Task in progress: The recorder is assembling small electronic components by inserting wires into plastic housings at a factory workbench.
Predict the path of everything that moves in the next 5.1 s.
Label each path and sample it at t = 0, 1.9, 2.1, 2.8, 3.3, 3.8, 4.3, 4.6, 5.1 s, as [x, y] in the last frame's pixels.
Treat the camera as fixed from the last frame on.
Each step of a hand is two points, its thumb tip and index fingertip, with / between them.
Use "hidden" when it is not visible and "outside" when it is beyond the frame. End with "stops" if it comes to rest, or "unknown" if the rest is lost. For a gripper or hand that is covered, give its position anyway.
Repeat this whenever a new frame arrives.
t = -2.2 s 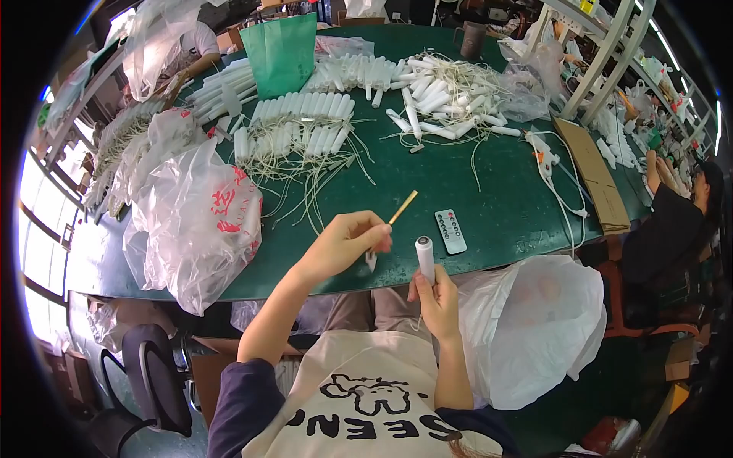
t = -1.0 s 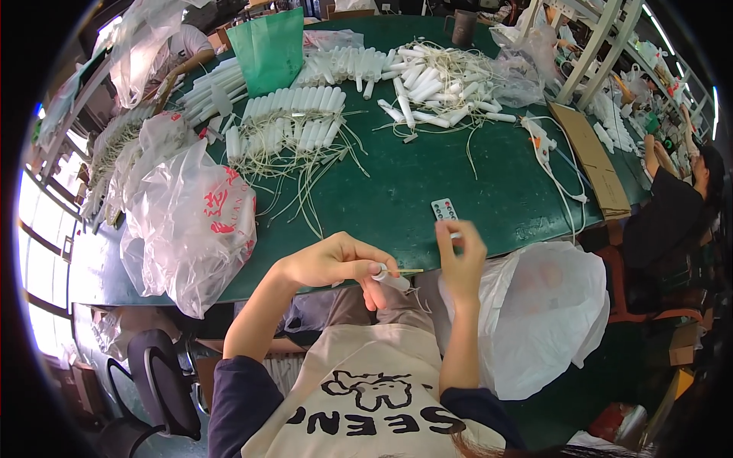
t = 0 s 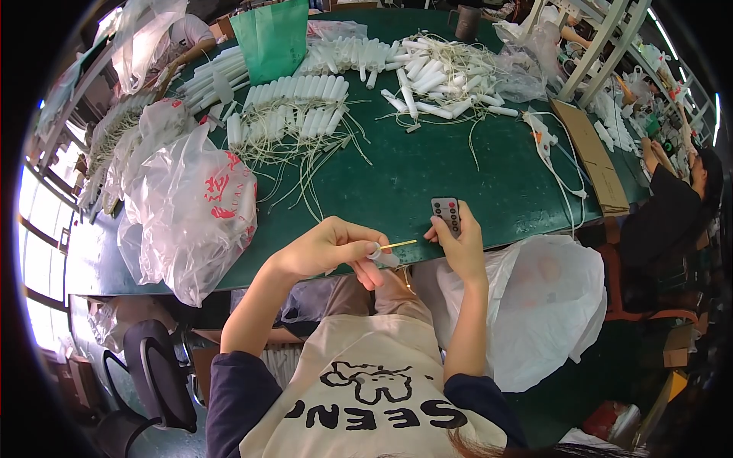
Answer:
small remote control: [446, 216] [453, 198] [445, 200] [450, 209] stops
thin brass strip with white tip: [380, 248] [375, 251] [376, 244] [375, 216] [374, 200] stops
white plastic candle tube with string: [383, 256] [374, 264] [372, 258] [440, 233] [404, 239] [393, 240] [408, 215] [355, 188] hidden
pair of yellow batteries: hidden hidden hidden hidden hidden [367, 223] [354, 212] [325, 193] hidden
left hand: [374, 246]/[385, 257] [364, 252]/[376, 260] [365, 244]/[377, 254] [386, 209]/[389, 210] [394, 192]/[403, 207] [376, 193]/[381, 231] [367, 201]/[383, 211] [353, 188]/[350, 186] [247, 117]/[230, 115]
right hand: [434, 217]/[440, 208] [440, 193]/[458, 198] [438, 195]/[458, 192] [432, 239]/[436, 231] [417, 247]/[421, 232] [412, 251]/[406, 231] [406, 231]/[412, 220] [393, 234]/[399, 214] [417, 238]/[416, 236]

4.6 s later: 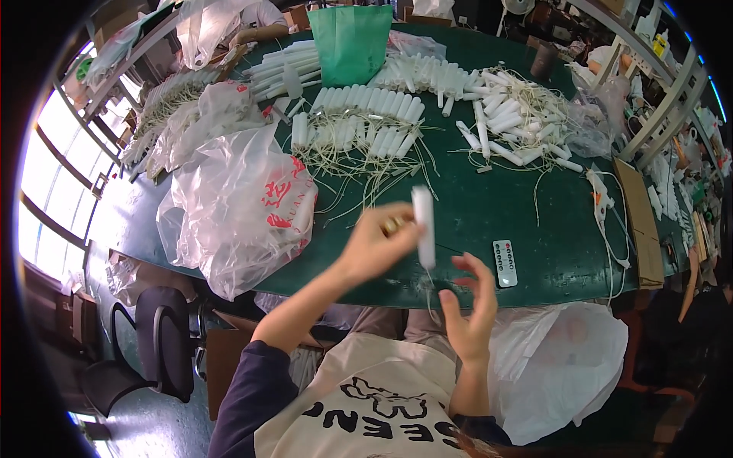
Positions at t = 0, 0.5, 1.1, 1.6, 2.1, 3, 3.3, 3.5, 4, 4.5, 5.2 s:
thin brass strip with white tip: [438, 240] [438, 240] [438, 240] [438, 240] [438, 240] hidden hidden hidden hidden hidden [409, 225]
white plastic candle tube with string: [468, 135] [468, 135] [468, 135] [467, 136] [474, 156] [530, 290] [493, 351] [476, 322] [464, 303] [465, 308] [471, 300]
pair of yellow batteries: [393, 226] hidden hidden hidden hidden [496, 288] [493, 273] hidden hidden hidden hidden
left hand: [423, 227]/[418, 223] [317, 118]/[298, 112] [361, 92]/[352, 89] [458, 142]/[466, 136] [464, 158]/[469, 150] [515, 313]/[535, 268] [513, 258]/[522, 230] [497, 265]/[521, 236] [502, 312]/[523, 273] [473, 275]/[511, 270] [448, 254]/[449, 247]
right hand: [452, 282]/[463, 264] [470, 288]/[470, 285] [451, 292]/[452, 287] [454, 279]/[457, 274] [453, 280]/[455, 275] [488, 303]/[520, 277] [487, 365]/[484, 342] [467, 342]/[468, 323] [459, 328]/[468, 308] [461, 321]/[468, 302] [464, 313]/[465, 299]

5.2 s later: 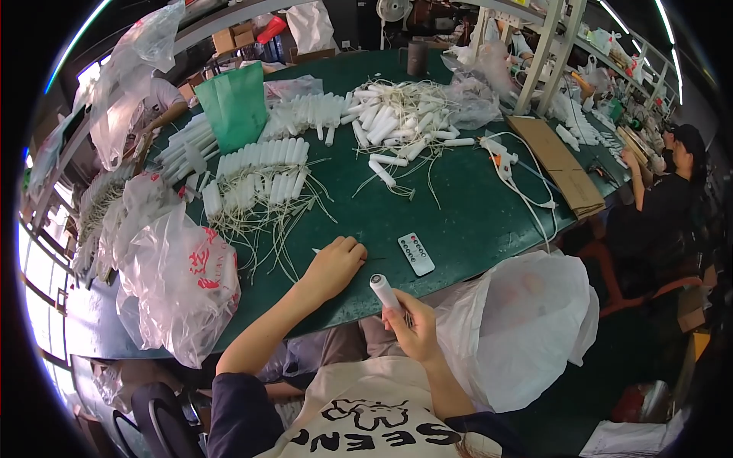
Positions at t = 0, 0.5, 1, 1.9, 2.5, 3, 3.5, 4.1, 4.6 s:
small remote control: [416, 254] [416, 254] [416, 254] [416, 254] [416, 254] [416, 254] [414, 244] [427, 263] [418, 294]
thin brass strip with white tip: [318, 252] [324, 238] [366, 267] [379, 290] [375, 294] [358, 307] [364, 315] [366, 312] [373, 314]
white plastic candle tube with string: [387, 295] [399, 292] [403, 282] [383, 300] [380, 302] [378, 309] [368, 319] stops
left hand: [363, 265]/[362, 258] [359, 251]/[356, 247] [378, 250]/[380, 256] [371, 285]/[388, 293] [369, 292]/[379, 294] [367, 305]/[383, 308] [360, 315]/[371, 322] [360, 314]/[374, 318] [364, 316]/[378, 320]
right hand: [386, 309]/[383, 296] [397, 305]/[392, 290] [402, 297]/[398, 283] [386, 310]/[385, 290] [381, 315]/[378, 297] [382, 319]/[378, 304] [402, 245]/[424, 236] [410, 260]/[421, 246] [424, 275]/[415, 295]

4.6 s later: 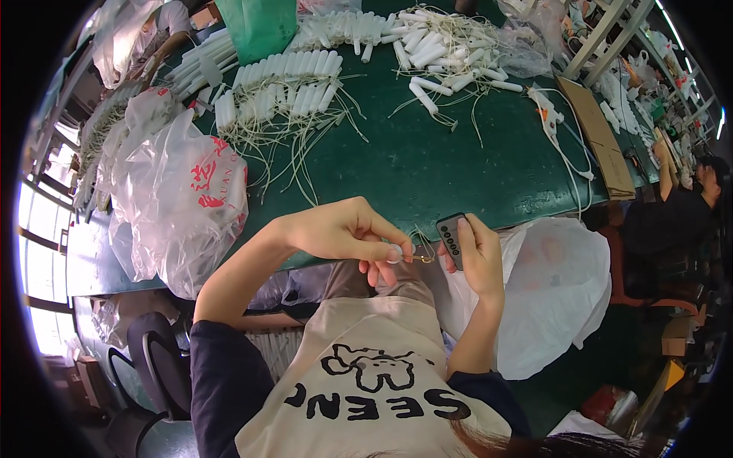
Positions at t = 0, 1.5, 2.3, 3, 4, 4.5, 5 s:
small remote control: [452, 237] [458, 184] stops
thin brass strip with white tip: [405, 254] [406, 207] [387, 180] stops
white plastic candle tube with string: [397, 254] [422, 222] [406, 219] [429, 203] [202, 108] hidden hidden
left hand: [395, 255]/[408, 261] [405, 203]/[418, 208] [407, 179]/[414, 214] [384, 172]/[389, 198] [240, 93]/[223, 94] [357, 64]/[353, 59] [408, 108]/[405, 105]
right hand: [463, 217]/[449, 237] [411, 239]/[413, 217] [421, 225]/[406, 201] [434, 215]/[438, 189] [445, 219]/[445, 214] [419, 227]/[421, 221] [421, 240]/[425, 236]

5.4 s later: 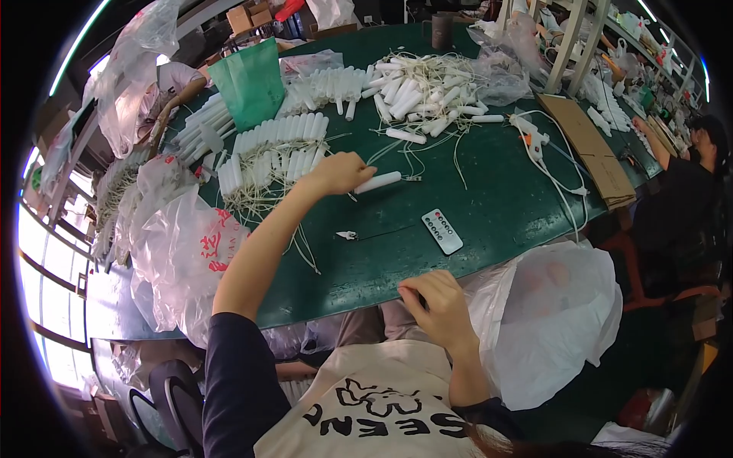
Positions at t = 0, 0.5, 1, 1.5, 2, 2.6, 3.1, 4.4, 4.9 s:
white plastic candle tube with string: [378, 182] [380, 203] [274, 234] [272, 229] [317, 242] [385, 283] [384, 323] [382, 303] [384, 305]
white plastic candle tube with string: [405, 136] [405, 136] [375, 215] [373, 222] [379, 205] stops
left hand: [370, 172]/[359, 183] [381, 211]/[364, 204] [284, 239]/[276, 237] [285, 230]/[279, 232] [320, 255]/[337, 239] [357, 293]/[376, 288] [345, 286]/[363, 247] [354, 268]/[386, 248] [370, 280]/[399, 259]
right hand: [406, 292]/[407, 287] [407, 294]/[409, 288] [424, 253]/[426, 247] [392, 225]/[385, 210] [406, 202]/[381, 209] [383, 325]/[374, 302] [391, 349]/[390, 338] [386, 320]/[387, 304] [386, 320]/[389, 304]

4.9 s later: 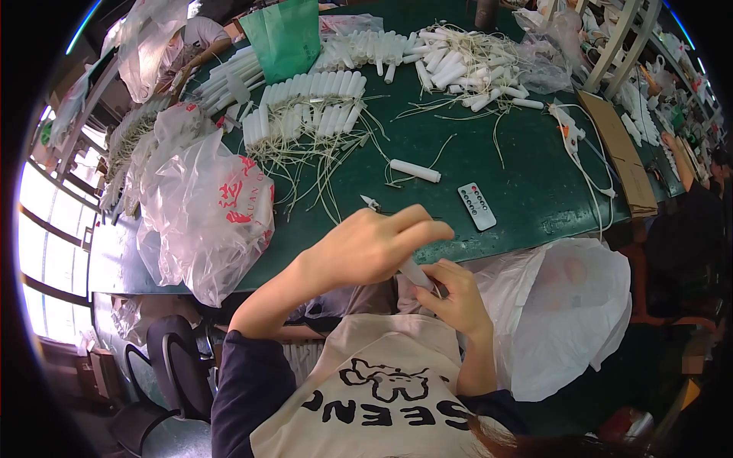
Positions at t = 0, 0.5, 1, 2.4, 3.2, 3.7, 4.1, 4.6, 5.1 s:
small remote control: [476, 206] [476, 206] [476, 206] [476, 206] [472, 215] [459, 250] [465, 238] [461, 240] [456, 244]
thin brass strip with white tip: [372, 204] [417, 215] [410, 209] [397, 274] [386, 302] [379, 299] [379, 304] [370, 308] [369, 306]
white plastic candle tube with string: [415, 274] [429, 257] [437, 254] [418, 279] [394, 302] [390, 301] [386, 309] [379, 320] [379, 317]
left hand: [407, 245]/[442, 226] [414, 218]/[412, 208] [402, 211]/[404, 203] [414, 268]/[426, 280] [397, 302]/[403, 312] [391, 297]/[397, 308] [387, 303]/[395, 314] [378, 311]/[385, 320] [379, 307]/[387, 317]
right hand: [413, 290]/[416, 274] [425, 280]/[427, 268] [431, 279]/[432, 266] [461, 232]/[464, 223] [466, 219]/[481, 204] [465, 233]/[461, 258] [472, 221]/[466, 244] [465, 227]/[464, 249] [462, 230]/[464, 253]

